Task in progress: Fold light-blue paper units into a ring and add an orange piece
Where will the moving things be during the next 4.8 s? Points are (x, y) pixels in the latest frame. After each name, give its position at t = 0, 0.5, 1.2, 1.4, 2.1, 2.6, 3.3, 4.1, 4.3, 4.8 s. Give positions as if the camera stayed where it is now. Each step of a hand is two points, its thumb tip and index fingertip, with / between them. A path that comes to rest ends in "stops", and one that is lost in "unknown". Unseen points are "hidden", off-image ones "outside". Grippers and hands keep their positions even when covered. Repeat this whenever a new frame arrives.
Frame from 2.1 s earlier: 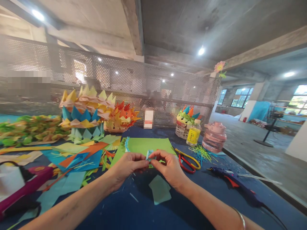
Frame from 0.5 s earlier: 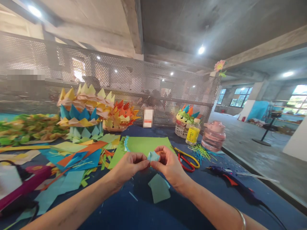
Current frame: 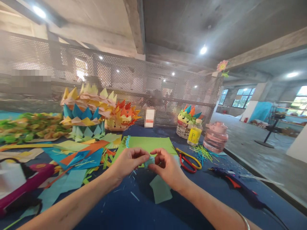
small light-blue folded paper unit: (150, 162) (150, 157) (151, 155) (151, 156) (150, 157) (151, 161) stops
left hand: (153, 155)/(150, 159) (152, 152)/(147, 156) (154, 156)/(150, 159) (152, 156)/(148, 159) (151, 158)/(147, 153) (150, 162)/(150, 154) (152, 159)/(147, 158) (151, 161)/(150, 159) (152, 162)/(151, 160) (153, 158)/(148, 157)
right hand: (146, 165)/(151, 155) (152, 153)/(153, 160) (153, 154)/(155, 159) (153, 156)/(155, 161) (151, 159)/(151, 157) (152, 161)/(152, 161) (152, 159)/(153, 159) (152, 161)/(152, 161) stops

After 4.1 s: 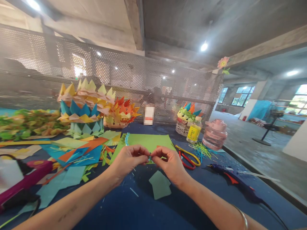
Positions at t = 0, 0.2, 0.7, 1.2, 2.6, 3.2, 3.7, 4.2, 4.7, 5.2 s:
small light-blue folded paper unit: (150, 157) (149, 157) (149, 157) (149, 157) (152, 159) (157, 175) stops
chain of light-blue folded paper units: (127, 141) (127, 141) (127, 141) (127, 141) (127, 141) (127, 141) (134, 145) (126, 147) (123, 149) (127, 146)
dark-blue hot glue gun: (233, 177) (233, 177) (233, 177) (233, 177) (233, 177) (233, 177) (232, 173) (233, 168) (233, 161) (187, 150)
left hand: (151, 158)/(150, 156) (151, 158)/(150, 156) (152, 155)/(147, 154) (150, 155)/(147, 155) (152, 155)/(146, 165) (148, 160)/(153, 156) (156, 165)/(164, 159) (152, 159)/(157, 159) (150, 160)/(154, 161) (153, 159)/(153, 162)
right hand: (151, 157)/(151, 158) (152, 158)/(150, 159) (152, 158)/(150, 158) (148, 159)/(151, 161) (154, 157)/(155, 161) (182, 170)/(178, 169) (232, 177)/(245, 188) unknown

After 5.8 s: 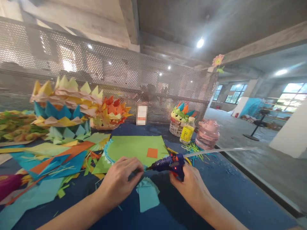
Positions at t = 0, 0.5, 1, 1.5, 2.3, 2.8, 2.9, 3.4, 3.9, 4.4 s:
small light-blue folded paper unit: (145, 183) (145, 183) (145, 183) (145, 183) (145, 183) (145, 182) (144, 183) (137, 179) (133, 179) (142, 161)
chain of light-blue folded paper units: (107, 158) (107, 159) (106, 158) (102, 158) (95, 163) (91, 161) stops
dark-blue hot glue gun: (173, 164) (173, 165) (174, 165) (184, 165) (221, 187) stops
left hand: (141, 169)/(141, 174) (141, 170)/(141, 174) (140, 169)/(140, 173) (139, 166)/(139, 170) (139, 167)/(139, 171) (135, 164)/(135, 167) stops
right hand: (174, 171)/(173, 172) (175, 173)/(173, 174) (175, 172)/(171, 170) (185, 172)/(185, 172) (194, 181)/(191, 183) (145, 185)/(144, 182) (145, 184)/(144, 181) (139, 173)/(145, 178) (132, 185)/(137, 181) (148, 161)/(146, 162)

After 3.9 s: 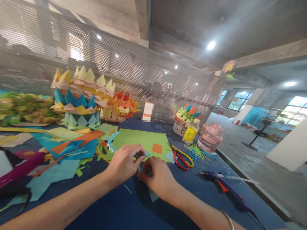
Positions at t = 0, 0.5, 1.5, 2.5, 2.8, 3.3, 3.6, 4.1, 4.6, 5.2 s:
small light-blue folded paper unit: (141, 170) (151, 154) (150, 160) (150, 162) (151, 164) (151, 163) (152, 165) (152, 165) hidden hidden
chain of light-blue folded paper units: (111, 147) (112, 148) (112, 147) (113, 147) (115, 146) (115, 147) (114, 149) (115, 147) (118, 145) (120, 151)
left hand: (143, 155)/(144, 157) (144, 157)/(144, 158) (145, 160)/(144, 163) (144, 160)/(144, 165) (144, 161)/(146, 166) (146, 161)/(150, 159) (149, 163)/(149, 165) (145, 161)/(145, 168) (146, 163)/(147, 170) (147, 173)/(150, 176)
right hand: (141, 174)/(144, 171) (157, 154)/(155, 156) (155, 160)/(153, 161) (149, 166)/(149, 157) (147, 168)/(151, 169) (151, 166)/(153, 166) (152, 166)/(152, 168) (150, 168)/(152, 169) (156, 162)/(155, 160) (128, 136)/(119, 135)

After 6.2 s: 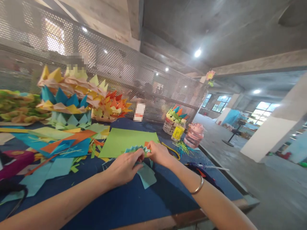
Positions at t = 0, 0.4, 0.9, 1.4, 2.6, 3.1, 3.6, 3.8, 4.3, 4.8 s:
chain of light-blue folded paper units: (135, 149) (138, 149) (141, 145) (131, 142) (126, 140) (124, 141) stops
dark-blue hot glue gun: (204, 172) (204, 172) (204, 172) hidden (180, 165) (168, 169) (166, 171) (165, 171) (169, 172) (191, 163)
small orange paper square: (148, 144) (148, 144) (149, 144) (132, 136) stops
left hand: (141, 163)/(143, 162) (141, 164)/(143, 168) (141, 165)/(143, 169) (142, 164)/(143, 169) (140, 163)/(140, 167) (142, 163)/(141, 170) (141, 163)/(140, 170) (141, 163)/(141, 170) (141, 163)/(140, 170) (141, 161)/(141, 166)
right hand: (150, 152)/(148, 148) (148, 148)/(151, 149) (167, 153)/(163, 154) unknown

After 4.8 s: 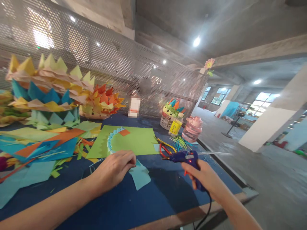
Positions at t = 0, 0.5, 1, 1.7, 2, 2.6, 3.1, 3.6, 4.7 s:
chain of light-blue folded paper units: (110, 139) (110, 139) (107, 139) (108, 137) (110, 142) (125, 135) (127, 142) (128, 145) (127, 147)
dark-blue hot glue gun: (188, 160) (207, 165) hidden hidden hidden hidden (203, 170) stops
small orange paper square: (124, 133) (124, 133) (124, 133) (123, 135) (129, 145) (152, 153) hidden hidden hidden
left hand: (133, 160)/(133, 166) (133, 161)/(132, 166) (131, 161)/(132, 165) (128, 157)/(129, 159) (128, 156)/(129, 159) (125, 151)/(128, 155) (124, 152)/(126, 155) (125, 153)/(126, 156) (126, 155)/(125, 157)
right hand: (181, 164)/(185, 171) (203, 165)/(212, 176) (150, 138)/(147, 140) (122, 129)/(119, 125) (137, 139)/(132, 141) (150, 141)/(140, 144) (138, 156)/(138, 154) (134, 154)/(137, 156) (135, 157)/(134, 160)

